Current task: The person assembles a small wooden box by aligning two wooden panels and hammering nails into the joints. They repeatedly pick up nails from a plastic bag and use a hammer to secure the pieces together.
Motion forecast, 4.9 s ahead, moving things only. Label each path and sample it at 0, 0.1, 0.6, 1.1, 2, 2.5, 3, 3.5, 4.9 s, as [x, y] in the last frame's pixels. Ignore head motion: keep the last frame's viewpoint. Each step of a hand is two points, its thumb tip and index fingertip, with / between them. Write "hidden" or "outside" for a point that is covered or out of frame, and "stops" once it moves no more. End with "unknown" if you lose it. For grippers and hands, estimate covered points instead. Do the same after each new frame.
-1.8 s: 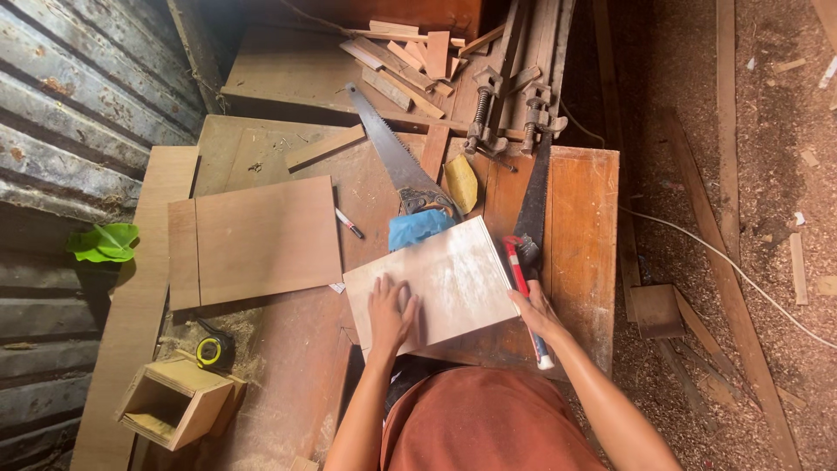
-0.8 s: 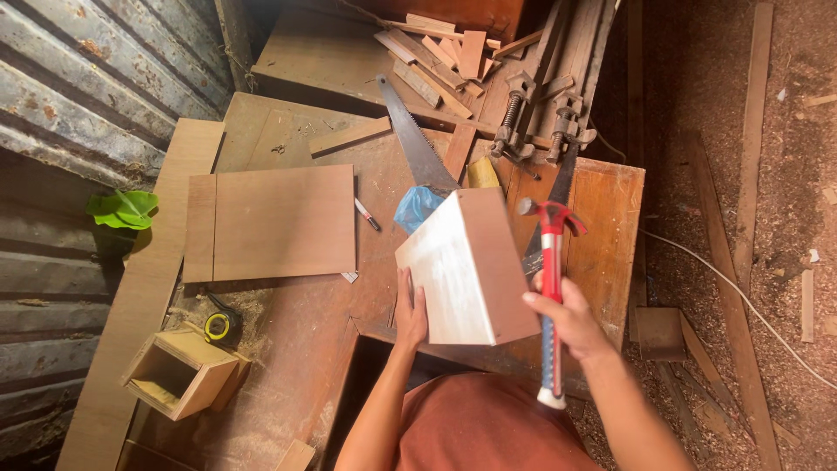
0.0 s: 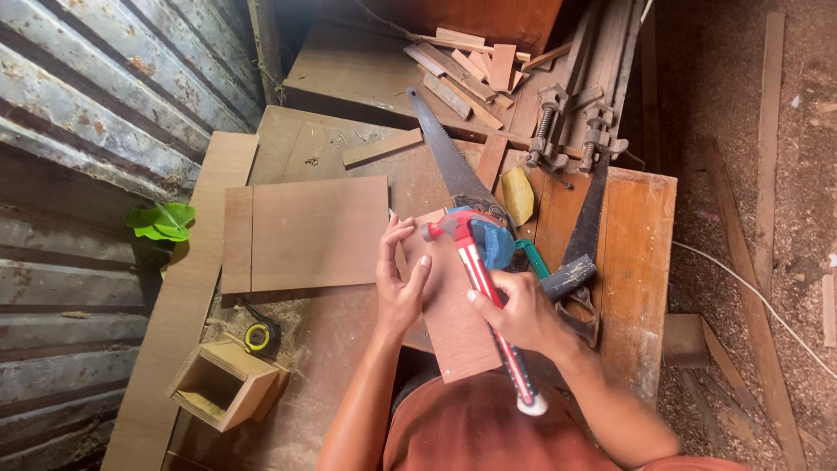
red and blue claw hammer: [487, 296] [483, 290] [441, 261] [457, 258] [540, 270] [530, 257] [517, 257] stops
partly assembled plywood box: [451, 304] [452, 310] [447, 316] [463, 302] [522, 307] [518, 297] stops
blue plastic bag: [490, 241] [490, 241] [490, 241] [487, 236] [581, 291] [558, 285] [549, 280] [550, 278] [574, 277]
left hand: [428, 257]/[416, 232] [426, 251]/[406, 224] [436, 232]/[428, 215] [454, 221]/[444, 224] [548, 232]/[547, 222] [533, 220]/[531, 213] [521, 219]/[528, 212] [522, 223]/[523, 219] [522, 220]/[526, 212]
right hand: [472, 293]/[484, 297] [467, 288]/[486, 292] [455, 246]/[447, 250] [491, 241]/[509, 219] [597, 280]/[609, 278] [551, 309]/[553, 287] [541, 289]/[536, 285] [534, 294]/[540, 287] [560, 298]/[568, 284]

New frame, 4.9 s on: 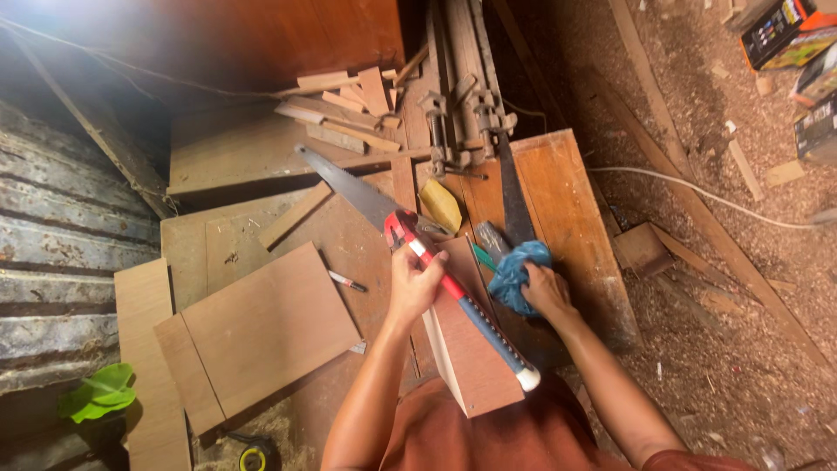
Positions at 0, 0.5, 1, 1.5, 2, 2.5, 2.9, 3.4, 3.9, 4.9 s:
blue plastic bag: [519, 275] [521, 281] [511, 287] [532, 302] [543, 314] [538, 310] [552, 344] stops
small metal nail: hidden hidden hidden hidden hidden hidden [537, 276] [449, 327] [449, 323] [437, 327]
left hand: [444, 254]/[446, 243] [441, 252]/[447, 244] [440, 254]/[441, 253] [441, 254]/[440, 255] [440, 252]/[434, 261] [442, 255]/[433, 266] [445, 254]/[443, 254] [443, 245]/[446, 241] [438, 246]/[438, 243] [440, 334]/[427, 321]
right hand: [522, 285]/[523, 268] [505, 289]/[513, 279] [495, 286]/[498, 277] [507, 292]/[489, 280] [499, 299]/[483, 291] [545, 297]/[536, 295] [535, 282]/[536, 283] [453, 331]/[444, 316] [453, 328]/[448, 316] [443, 329]/[438, 315]

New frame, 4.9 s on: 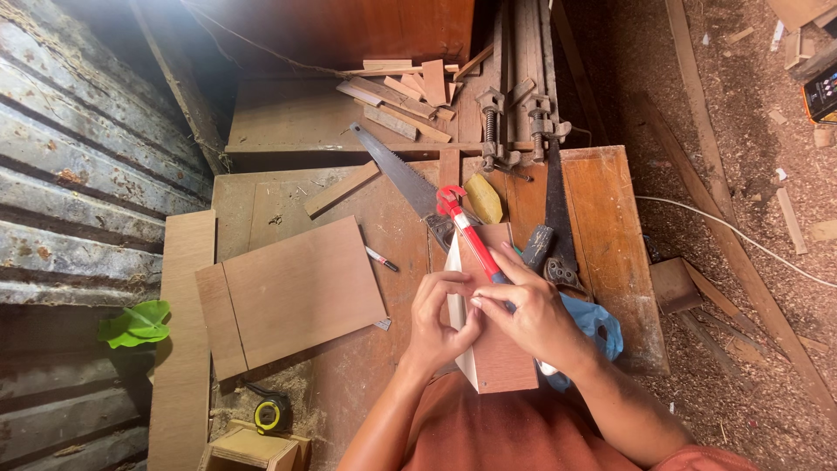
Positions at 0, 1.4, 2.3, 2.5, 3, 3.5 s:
small metal nail: [473, 301] [465, 290] [455, 289] stops
left hand: [475, 308]/[465, 293] [468, 297]/[461, 291] [456, 299]/[460, 289] [457, 300]/[461, 290] [459, 298]/[461, 291] [456, 292]/[459, 287]
right hand: [478, 304]/[475, 290] [472, 298]/[468, 282] [491, 297]/[487, 252] stops

